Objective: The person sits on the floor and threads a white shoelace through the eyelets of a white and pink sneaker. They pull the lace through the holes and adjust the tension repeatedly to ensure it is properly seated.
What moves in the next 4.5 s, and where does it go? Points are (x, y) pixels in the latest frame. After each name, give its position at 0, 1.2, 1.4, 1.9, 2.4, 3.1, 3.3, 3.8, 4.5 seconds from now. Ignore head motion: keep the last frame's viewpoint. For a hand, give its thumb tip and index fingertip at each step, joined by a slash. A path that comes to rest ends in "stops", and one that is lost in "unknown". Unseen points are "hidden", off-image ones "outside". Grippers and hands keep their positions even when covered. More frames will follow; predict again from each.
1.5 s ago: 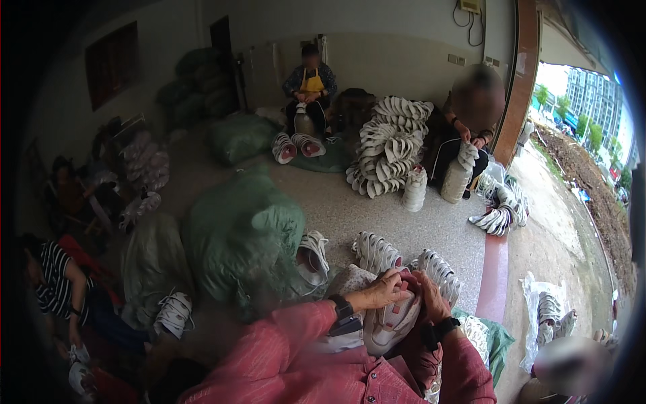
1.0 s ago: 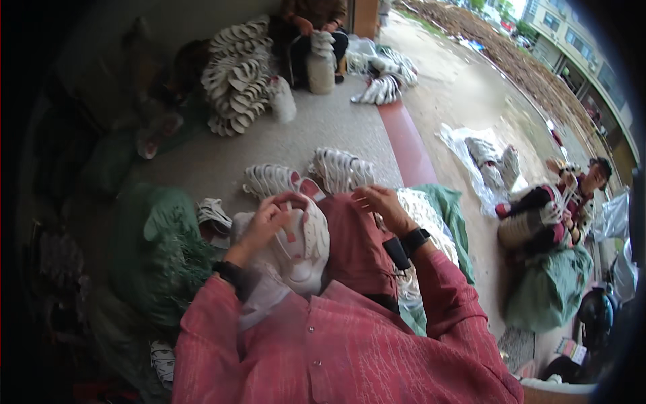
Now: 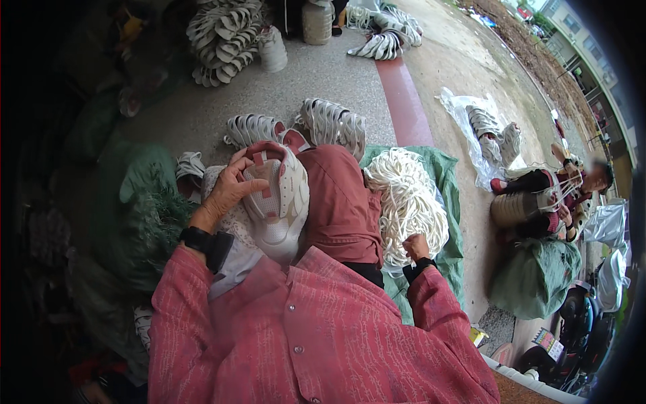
white shoelace: hidden (363, 178) (307, 225) (220, 212) (304, 225) (322, 271) (321, 263) (301, 263) (301, 262)
left hand: (267, 185)/(264, 165) (330, 243)/(343, 150) (301, 238)/(316, 203) (83, 220)/(87, 222) (111, 241)/(114, 232) (108, 245)/(111, 239) (124, 210)/(127, 207) (253, 144)/(261, 141) (262, 143)/(266, 138)
right hand: (407, 243)/(406, 246) (392, 175)/(381, 173) (318, 211)/(316, 210) (396, 220)/(401, 227) (521, 194)/(519, 191) (518, 240)/(522, 241) (514, 216)/(517, 210) (281, 162)/(297, 172) (291, 152)/(302, 159)

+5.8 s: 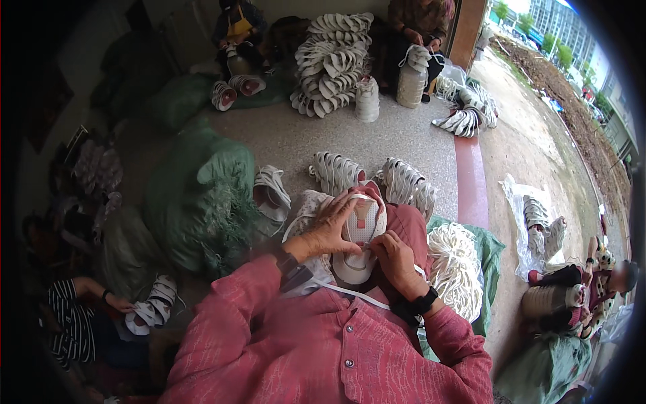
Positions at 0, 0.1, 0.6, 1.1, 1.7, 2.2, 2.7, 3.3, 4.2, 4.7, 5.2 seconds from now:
white shoelace: (353, 293) (354, 293) (352, 292) (350, 293) (351, 294) (354, 288) (352, 289) (352, 288) (353, 287) (344, 287) (366, 261)
left hand: (357, 245)/(355, 196) (349, 228)/(342, 197) (351, 244)/(357, 240) (351, 255)/(361, 241) (351, 258)/(359, 244) (351, 261)/(358, 238) (350, 257)/(353, 236) (352, 253)/(351, 242) (352, 248)/(351, 242) (229, 201)/(228, 202) (227, 235)/(226, 234)
right hand: (375, 248)/(375, 244) (374, 248)/(375, 244) (368, 250)/(367, 248) (372, 251)/(374, 247) (368, 254)/(369, 249) (366, 249)/(365, 241) (370, 250)/(367, 245) (363, 249)/(361, 241) (366, 249)/(366, 242) (380, 251)/(376, 244) (503, 272)/(504, 259)

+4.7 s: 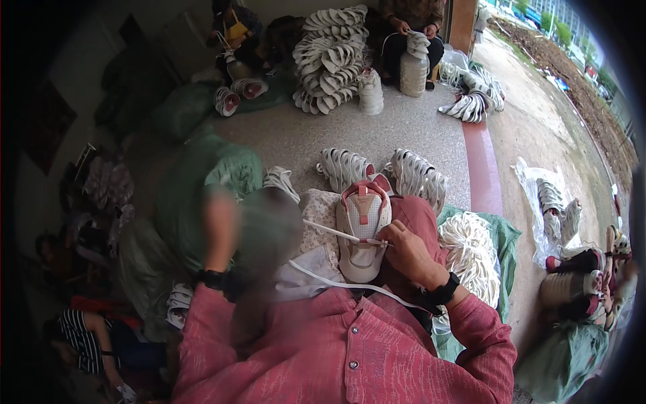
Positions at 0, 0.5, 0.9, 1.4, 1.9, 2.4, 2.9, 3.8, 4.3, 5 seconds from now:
white shoelace: (353, 286) (373, 258) (374, 242) (353, 240) (354, 242) (379, 245) (375, 247) (360, 242) (371, 240) (373, 240)
left hand: (234, 207)/(233, 208) (236, 240)/(235, 239) (223, 217)/(226, 218) (138, 239)/(141, 239) (221, 207)/(226, 198) (373, 236)/(376, 230) (373, 237)/(376, 236) (334, 230)/(338, 226) (351, 241)/(349, 241) (356, 236)/(353, 236)
right hand: (388, 246)/(383, 239) (516, 263)/(516, 248) (564, 294)/(565, 282) (525, 286)/(524, 282) (509, 248)/(506, 248) (390, 245)/(391, 242) (384, 246)/(384, 248) (385, 245)/(379, 230) (380, 239)/(381, 232) (380, 237)/(383, 232)

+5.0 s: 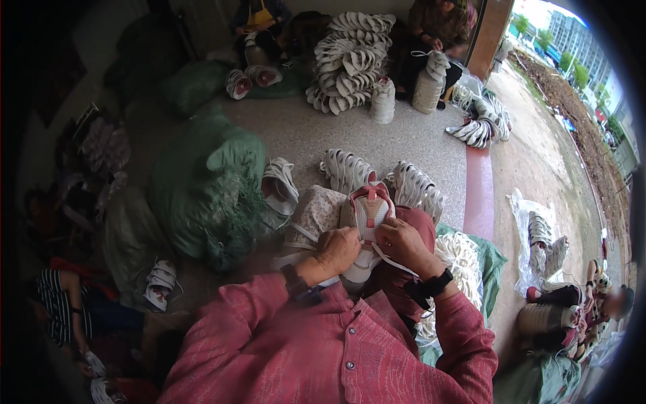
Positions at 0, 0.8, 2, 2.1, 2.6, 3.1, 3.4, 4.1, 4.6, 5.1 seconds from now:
white shoelace: (373, 245) (368, 248) (376, 251) (376, 250) (371, 255) (368, 252) (368, 253) (349, 244) (369, 246) (374, 248)
left hand: (358, 239)/(355, 238) (349, 244)/(351, 235) (359, 246)/(350, 239) (359, 247)/(351, 239) (369, 244)/(377, 242) (367, 237)/(376, 233) (366, 239)/(377, 237) (355, 171)/(355, 164) (353, 231)/(339, 227) (365, 190)/(375, 213)
right hand: (381, 243)/(385, 240) (378, 246)/(383, 242) (436, 168)/(435, 163) (451, 157)/(450, 153) (390, 248)/(386, 238) (381, 248)/(379, 243) (384, 252)/(382, 245) (377, 245)/(377, 229) (426, 218)/(417, 219) (420, 221)/(416, 214)

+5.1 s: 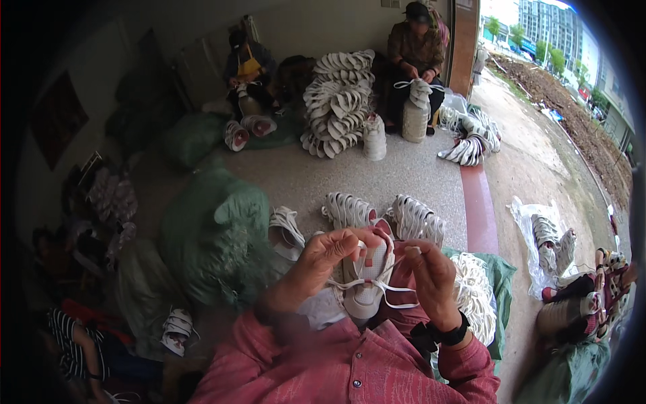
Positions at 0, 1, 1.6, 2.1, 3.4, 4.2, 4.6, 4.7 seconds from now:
white shoelace: (369, 283) (366, 286) (359, 287) (354, 285) (454, 198) (389, 246) (385, 243) (382, 249)
left hand: (353, 235)/(367, 252) (360, 249)/(363, 240) (353, 251)/(348, 242) (371, 326)/(375, 305) (387, 278)/(387, 259) (379, 205)/(372, 220) (380, 194)/(374, 213) (400, 214)/(390, 238)
right hand: (409, 253)/(404, 247) (377, 252)/(370, 239) (362, 252)/(358, 244) (391, 213)/(393, 222) (597, 93)/(590, 88) (363, 311)/(363, 309) (363, 312)/(360, 307) (378, 311)/(368, 307)

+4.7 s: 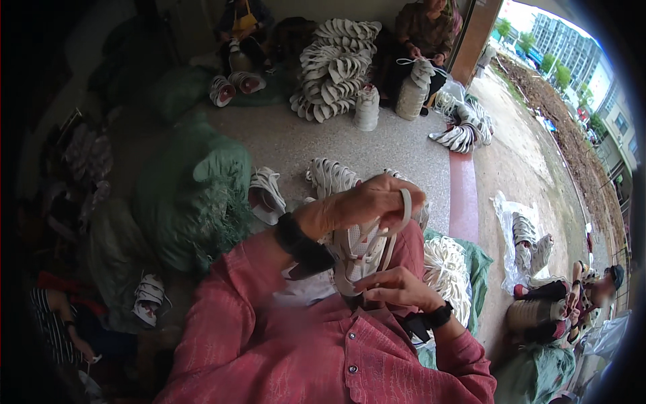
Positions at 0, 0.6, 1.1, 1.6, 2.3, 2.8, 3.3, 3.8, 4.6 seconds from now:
white and pink sneaker: (361, 255) (349, 273) (358, 247) (363, 246) (361, 244) stops
white shoelace: (396, 227) (420, 260) (361, 249) (386, 261) (382, 263) (353, 252) (371, 262) (369, 260) (370, 265)
left hand: (421, 193)/(405, 216) (465, 216)/(440, 262) (204, 214)/(213, 223) (361, 246)/(368, 239) (368, 257)/(364, 258) (231, 233)/(225, 232) (372, 250)/(374, 244) (368, 249)/(372, 246) (368, 249)/(370, 247)
right hand: (372, 290)/(361, 284) (346, 285)/(339, 273) (510, 244)/(507, 242) (542, 297)/(540, 289) (533, 298)/(532, 292) (461, 235)/(455, 232) (388, 260)/(385, 259) (379, 259)/(376, 263) (382, 254)/(382, 242)

